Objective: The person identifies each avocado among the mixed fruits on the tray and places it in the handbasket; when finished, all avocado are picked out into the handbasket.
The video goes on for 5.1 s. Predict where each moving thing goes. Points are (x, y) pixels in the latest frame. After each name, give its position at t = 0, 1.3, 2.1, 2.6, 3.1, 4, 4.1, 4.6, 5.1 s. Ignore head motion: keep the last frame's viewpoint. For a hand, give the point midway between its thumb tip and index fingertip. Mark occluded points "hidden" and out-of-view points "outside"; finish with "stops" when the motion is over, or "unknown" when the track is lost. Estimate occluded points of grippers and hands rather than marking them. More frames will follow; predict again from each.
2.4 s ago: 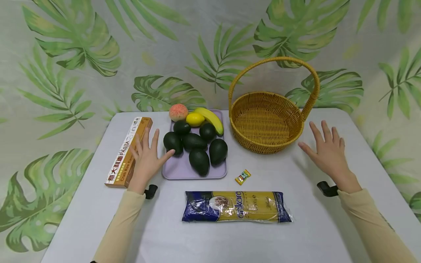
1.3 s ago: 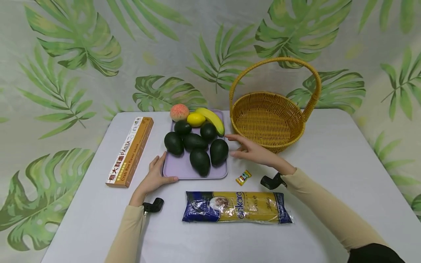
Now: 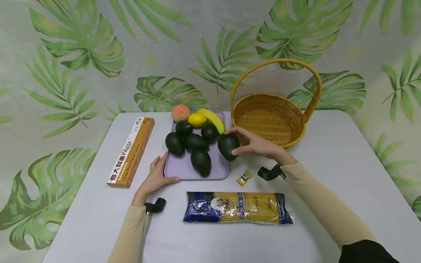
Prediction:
dark green avocado: (228, 146) (257, 108) stops
dark green avocado: (201, 162) (201, 162) (201, 162) (201, 162) (201, 162) (205, 164) (207, 164) (250, 132) (284, 118)
right hand: (232, 141) (258, 104) (265, 106) (254, 116) (219, 149) (203, 162) (206, 161) (254, 127) (287, 113)

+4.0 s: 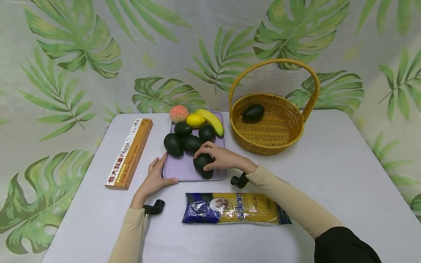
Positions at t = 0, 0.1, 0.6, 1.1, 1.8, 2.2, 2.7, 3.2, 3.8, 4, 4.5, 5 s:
dark green avocado: (203, 165) (206, 164) (249, 132) (282, 119) (275, 111) (269, 113) (276, 114) stops
dark green avocado: (207, 134) (207, 134) (207, 134) (207, 134) (207, 134) (207, 134) (207, 134) (207, 134) (207, 134) (207, 134) (207, 134) (224, 125)
right hand: (202, 163) (205, 162) (252, 128) (285, 113) (277, 105) (275, 108) (274, 108) (246, 120) (212, 128) (207, 128) (204, 132) (226, 123)

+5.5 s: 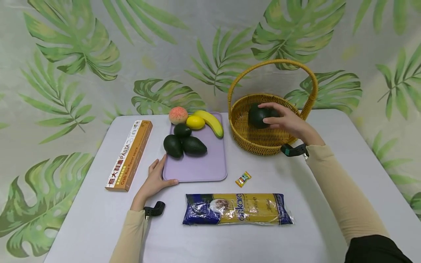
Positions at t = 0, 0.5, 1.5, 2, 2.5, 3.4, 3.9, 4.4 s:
dark green avocado: (259, 116) (253, 116) (240, 120) stops
dark green avocado: (194, 146) (194, 146) (194, 146) (194, 146) (194, 146) (195, 147) (218, 140) (260, 126)
right hand: (262, 114) (252, 112) (253, 116) (246, 128) (217, 144) (193, 146) (217, 135) (262, 120)

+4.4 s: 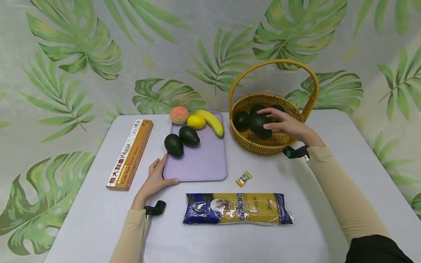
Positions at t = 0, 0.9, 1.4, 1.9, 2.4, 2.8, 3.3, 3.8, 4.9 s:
dark green avocado: (261, 126) (254, 133) stops
dark green avocado: (189, 136) (189, 136) (189, 136) (189, 136) (189, 136) (189, 136) (188, 135) (206, 131) (277, 124)
right hand: (262, 120) (255, 128) (256, 130) (245, 123) (208, 130) (192, 132) (187, 135) (206, 129) (277, 121)

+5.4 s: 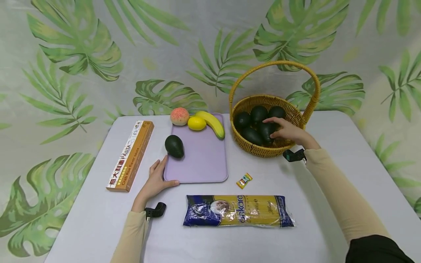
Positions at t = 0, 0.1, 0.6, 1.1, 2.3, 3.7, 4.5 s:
dark green avocado: (174, 146) (174, 146) (174, 146) (174, 146) (175, 147) (290, 125) hidden
right hand: (269, 129) (270, 129) (271, 122) (229, 133) (172, 145) (288, 119) unknown

